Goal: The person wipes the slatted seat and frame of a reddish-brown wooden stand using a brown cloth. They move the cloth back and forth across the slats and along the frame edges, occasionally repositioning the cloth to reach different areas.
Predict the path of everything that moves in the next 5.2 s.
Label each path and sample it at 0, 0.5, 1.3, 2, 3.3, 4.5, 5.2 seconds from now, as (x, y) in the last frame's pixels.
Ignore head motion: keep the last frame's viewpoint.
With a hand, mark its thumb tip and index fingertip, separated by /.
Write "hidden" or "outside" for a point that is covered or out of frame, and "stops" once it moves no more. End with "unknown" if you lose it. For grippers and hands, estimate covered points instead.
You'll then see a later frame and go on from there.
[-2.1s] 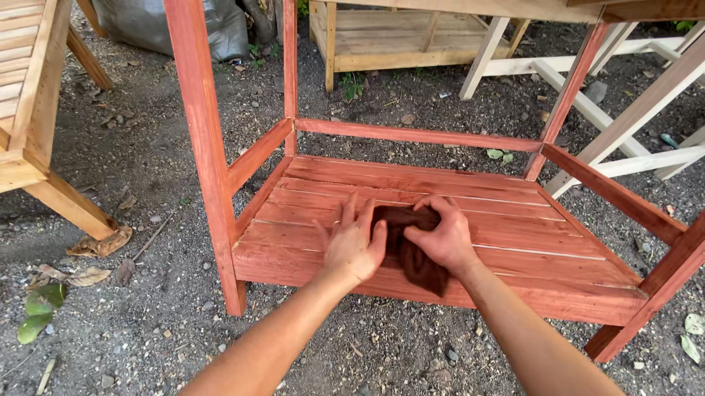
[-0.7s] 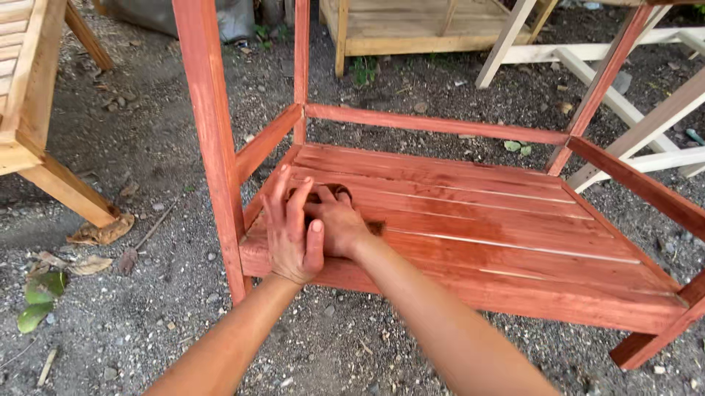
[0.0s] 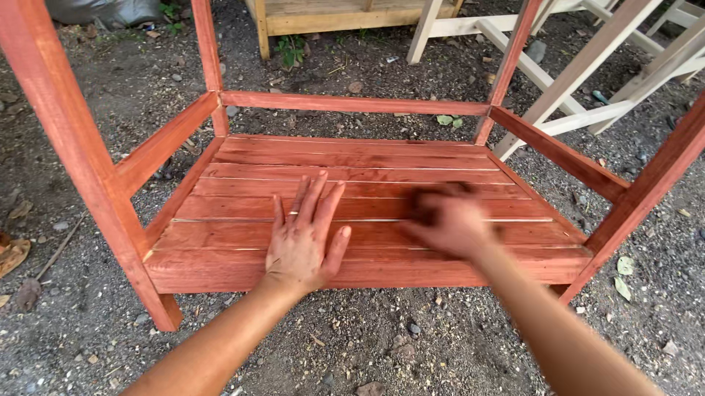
brown cloth: (435, 206) (517, 201) (541, 204) (514, 213) (260, 228) (298, 213) (267, 209)
left hand: (346, 230)/(335, 182) (349, 234)/(338, 194) (339, 239)/(345, 180) (342, 239)/(346, 186) (256, 230)/(250, 182) (334, 227)/(326, 182) (281, 226)/(266, 200)
right hand: (409, 230)/(427, 222) (503, 205)/(515, 187) (525, 203)/(530, 188) (490, 227)/(499, 209) (256, 258)/(253, 201) (375, 234)/(385, 221) (385, 234)/(390, 218)

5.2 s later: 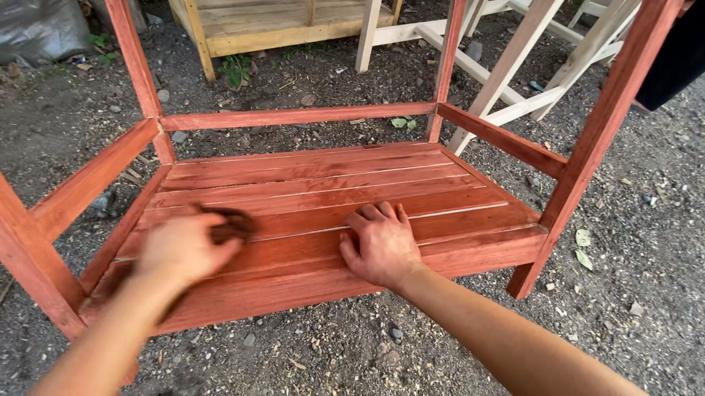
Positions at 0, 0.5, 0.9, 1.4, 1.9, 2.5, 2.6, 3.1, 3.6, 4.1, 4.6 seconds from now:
brown cloth: (220, 231) (213, 224) (237, 218) (203, 225) (334, 227) (171, 211) (221, 212) (208, 225) (256, 219) (249, 220) (226, 229)
left hand: (237, 247)/(219, 222) (220, 244)/(210, 221) (249, 240)/(240, 220) (202, 250)/(194, 227) (342, 249)/(347, 227) (201, 227)/(188, 217) (245, 224)/(237, 212) (204, 241)/(200, 230) (278, 228)/(269, 200) (117, 213)/(135, 182) (53, 191)/(17, 182)
right hand: (345, 238)/(348, 222) (353, 235)/(355, 216) (350, 237)/(351, 217) (354, 243)/(353, 215) (362, 245)/(354, 187) (364, 231)/(354, 185) (367, 228)/(356, 183) (371, 226)/(356, 181) (363, 223)/(351, 186) (197, 289)/(174, 257) (104, 301)/(113, 266)

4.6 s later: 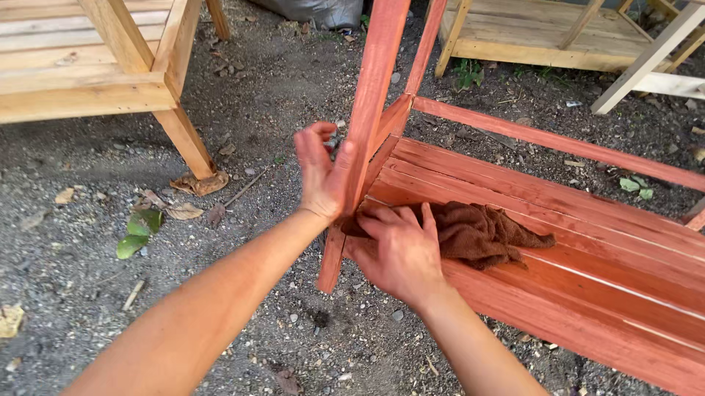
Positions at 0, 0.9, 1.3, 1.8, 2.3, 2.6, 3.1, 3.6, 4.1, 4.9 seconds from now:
brown cloth: (463, 233) (461, 232) (460, 232) (465, 225) (462, 232) (459, 232) (452, 219) (432, 229) (447, 224) (451, 227)
left hand: (355, 142)/(331, 125) (367, 148)/(358, 130) (368, 146)/(360, 131) (368, 146)/(360, 131) (370, 147)/(362, 131) (370, 147)/(362, 131) (349, 141)/(363, 132) stops
right hand: (347, 242)/(359, 217) (354, 241)/(353, 227) (347, 239)/(357, 221) (404, 203)/(413, 196) (353, 235)/(358, 220) (349, 246)/(351, 239) (373, 185)/(380, 155) (352, 224)/(371, 171) (355, 236)/(374, 186) (387, 284)/(408, 214)

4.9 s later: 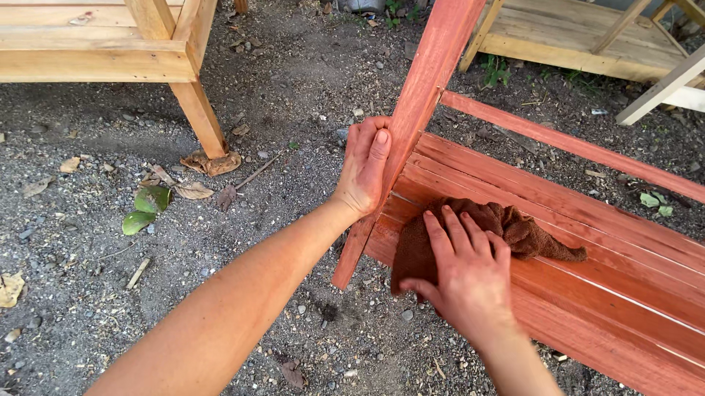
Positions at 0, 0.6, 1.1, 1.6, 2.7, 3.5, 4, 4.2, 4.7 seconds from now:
brown cloth: (479, 233) (496, 244) (467, 226) (462, 222) (464, 222) (491, 243) (628, 317) (562, 280) (487, 248)
left hand: (384, 135)/(394, 127) (386, 136)/(395, 127) (385, 133)/(394, 126) (385, 134)/(395, 127) (387, 136)/(395, 129) (469, 267)/(494, 255) (463, 237)/(473, 207) (450, 216)/(455, 194) (456, 223)/(453, 220)
right hand: (405, 286)/(434, 216) (447, 296)/(469, 235) (381, 269)/(418, 208) (360, 257)/(403, 192) (399, 257)/(423, 231) (467, 314)/(483, 258) outside/(665, 360) (504, 322)/(506, 281) (465, 321)/(476, 266)

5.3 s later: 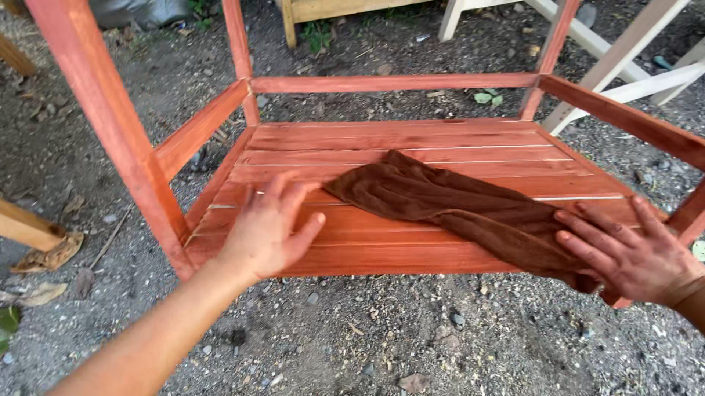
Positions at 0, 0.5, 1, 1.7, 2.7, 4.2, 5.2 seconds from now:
brown cloth: (463, 211) (431, 202) (467, 212) (484, 221) (522, 218) (524, 215) (550, 204)
left hand: (317, 220)/(311, 186) (475, 228)/(463, 186) (563, 257)/(542, 202) (593, 287)/(577, 225) (656, 276)/(638, 242) (636, 273)/(640, 253) (648, 259)/(661, 184)
right hand: (582, 268)/(557, 229) (442, 280)/(431, 248) (561, 278)/(550, 246) outside (681, 215)/(656, 201) (696, 214)/(636, 209) (667, 224)/(631, 210)

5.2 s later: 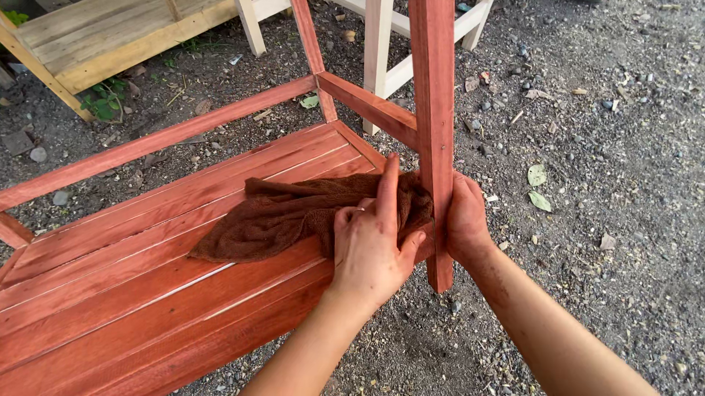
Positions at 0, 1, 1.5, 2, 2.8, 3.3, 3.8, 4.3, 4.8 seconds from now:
brown cloth: (308, 215) (282, 219) (302, 216) stops
left hand: (421, 229)/(391, 157) (385, 206)/(377, 197) (425, 232)/(430, 218) (428, 221)/(425, 213) (429, 217)/(420, 218) (426, 219)/(420, 216) (429, 221)/(425, 220) (422, 217)/(420, 212) (412, 201)/(407, 199)

